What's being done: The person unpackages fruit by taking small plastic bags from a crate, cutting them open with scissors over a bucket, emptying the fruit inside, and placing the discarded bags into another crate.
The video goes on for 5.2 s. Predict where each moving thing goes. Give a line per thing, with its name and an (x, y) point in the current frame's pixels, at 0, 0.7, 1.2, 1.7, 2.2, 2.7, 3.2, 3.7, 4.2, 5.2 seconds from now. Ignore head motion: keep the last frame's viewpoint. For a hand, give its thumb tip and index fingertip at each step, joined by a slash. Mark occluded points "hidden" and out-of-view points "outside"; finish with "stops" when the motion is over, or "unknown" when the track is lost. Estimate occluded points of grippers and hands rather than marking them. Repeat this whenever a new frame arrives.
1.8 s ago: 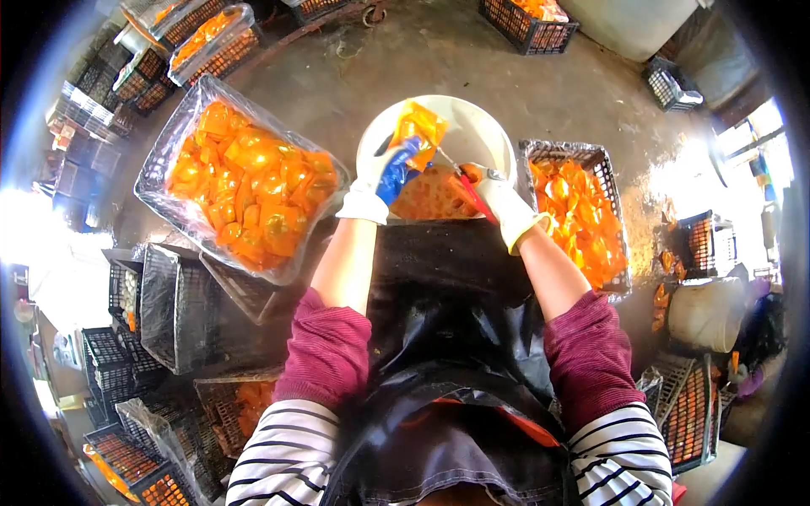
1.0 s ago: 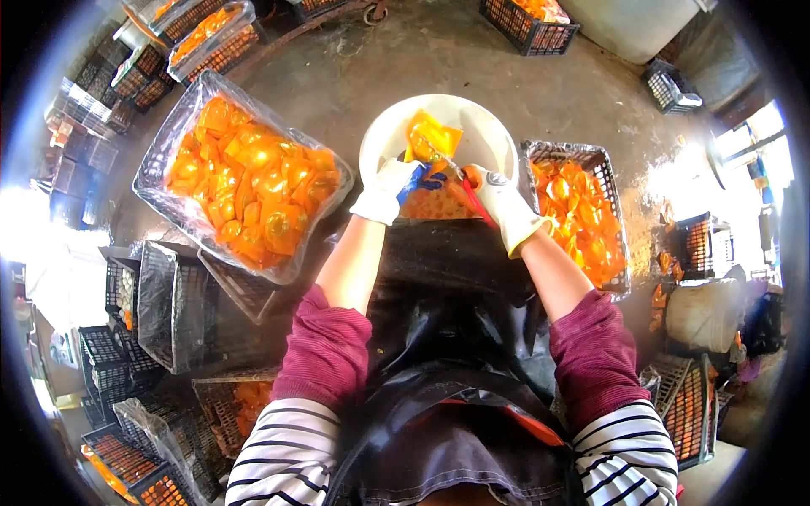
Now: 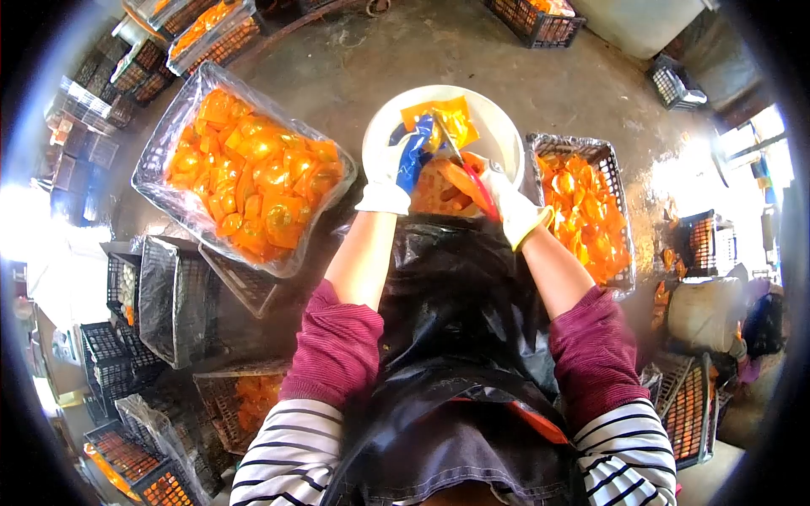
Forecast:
red-handled scissors: (464, 164) (466, 174) (519, 164) (525, 168) (497, 160) (496, 177) (497, 154) (483, 155) (463, 170) (463, 171)
small orange plastic bag: (445, 123) (443, 134) (523, 101) hidden hidden hidden hidden hidden hidden hidden
small orange plastic bag: hidden hidden hidden hidden (304, 144) (401, 142) (475, 146) (420, 121) (423, 126) (426, 120)
left hand: (424, 125)/(426, 116) (437, 140)/(432, 125) (359, 135)/(361, 123) (296, 219)/(280, 195) (305, 149)/(305, 136) (487, 184)/(479, 142) (423, 126)/(432, 120) (409, 128)/(411, 125) (403, 120)/(403, 112) (406, 128)/(404, 115)
right hand: (465, 158)/(455, 154) (466, 171)/(458, 168) (503, 137)/(490, 141) (536, 137)/(506, 138) (502, 137)/(479, 141) (479, 157)/(459, 165) (495, 142)/(479, 140) (480, 154)/(471, 142) (452, 173)/(451, 169) (451, 173)/(450, 172)

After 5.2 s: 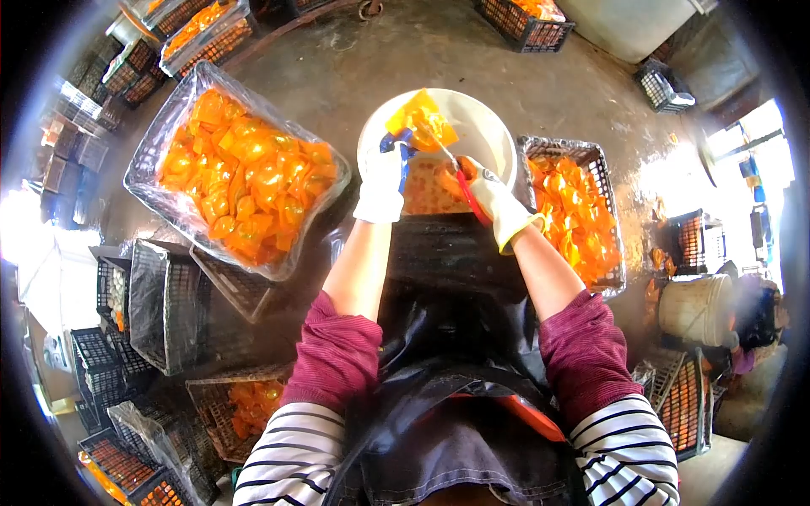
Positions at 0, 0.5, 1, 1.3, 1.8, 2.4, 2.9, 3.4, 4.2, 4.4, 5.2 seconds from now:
red-handled scissors: (458, 173) (458, 175) (461, 173) (460, 177) (457, 178) (463, 176) (462, 178) (464, 178) (523, 168) (504, 163) (485, 166)
small orange plastic bag: (423, 123) (427, 130) (438, 129) (437, 133) (430, 135) (446, 130) (442, 138) (440, 138) hidden hidden hidden
left hand: (403, 130)/(401, 118) (400, 135)/(406, 128) (437, 143)/(435, 141) (430, 145)/(428, 140) (413, 139)/(414, 132) (436, 141)/(434, 131) (439, 148)/(424, 134) (437, 159)/(418, 139) (365, 125)/(351, 107) (295, 188)/(281, 161) (234, 147)/(250, 137)
right hand: (447, 175)/(446, 174) (455, 173)/(448, 173) (458, 169)/(447, 158) (456, 170)/(449, 157) (455, 174)/(443, 175) (450, 174)/(448, 171) (453, 166)/(448, 156) (458, 170)/(458, 157) (536, 139)/(505, 139) (510, 136)/(484, 139) (477, 150)/(461, 151)

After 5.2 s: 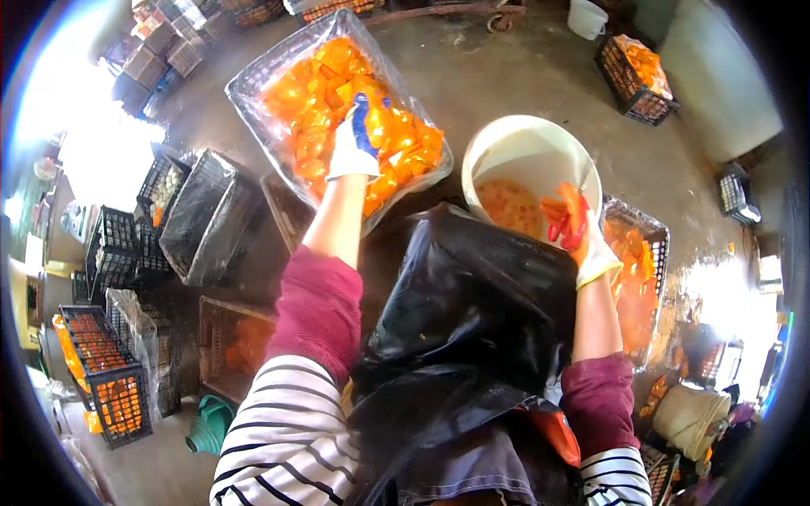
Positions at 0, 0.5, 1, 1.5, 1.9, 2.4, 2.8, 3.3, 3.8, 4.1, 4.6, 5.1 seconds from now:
red-handled scissors: (576, 209) (552, 215) (553, 203) (548, 210) (540, 210) (551, 197) (548, 199) (610, 222) (598, 206) (596, 208) (588, 207) (558, 207)
small orange plastic bag: (375, 116) (510, 167) (537, 154) (533, 174) (533, 176) (541, 158) (539, 158) hidden hidden hidden hidden hidden
small orange plastic bag: hidden hidden hidden hidden hidden hidden hidden hidden (391, 129) (390, 127) (432, 115) (512, 142)
left hand: (360, 98)/(376, 96) (506, 132)/(517, 141) (526, 167)/(527, 150) (512, 175)/(517, 166) (507, 167)/(508, 163) (536, 154)/(532, 137) (533, 153)/(526, 148) (452, 123)/(446, 120) (415, 149)/(399, 130) (382, 110)/(380, 106) (424, 98)/(429, 97) (507, 123)/(517, 122)
right hand: (575, 191)/(559, 187) (539, 214)/(543, 202) (549, 201)/(545, 196) (540, 209)/(543, 210) (539, 209)/(537, 201) (560, 196)/(541, 189) (549, 201)/(541, 190) (635, 207)/(611, 190) (611, 178)/(586, 175) (611, 183)/(589, 176) (588, 189)/(570, 181) (549, 208)/(542, 196)

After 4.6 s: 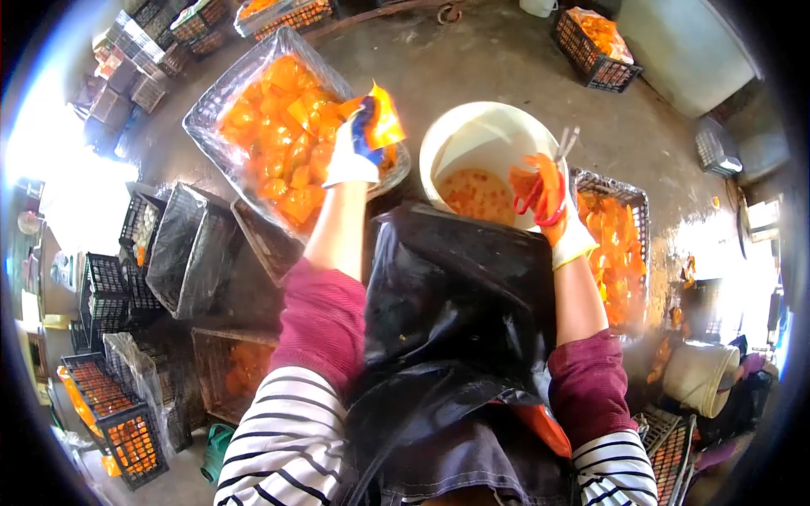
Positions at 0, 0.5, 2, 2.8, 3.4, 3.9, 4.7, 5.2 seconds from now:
red-handled scissors: (551, 183) (520, 189) (515, 184) (513, 182) (512, 189) (509, 191) (515, 186) (518, 185)
small orange plastic bag: (378, 118) (463, 131) (488, 137) (491, 149) (489, 148) (486, 137) (490, 143) (530, 109)
left hand: (367, 103)/(373, 101) (454, 113)/(465, 110) (472, 153)/(469, 142) (468, 159)/(467, 154) (469, 142)/(465, 135) (479, 133)/(476, 124) (487, 143)/(481, 130) (523, 118)/(534, 98)
right hand: (547, 165)/(529, 160) (510, 191)/(502, 180) (500, 187)/(512, 172) (514, 179)/(509, 176) (506, 184)/(497, 179) (509, 184)/(496, 181) (518, 177)/(511, 175) (523, 179)/(511, 188)

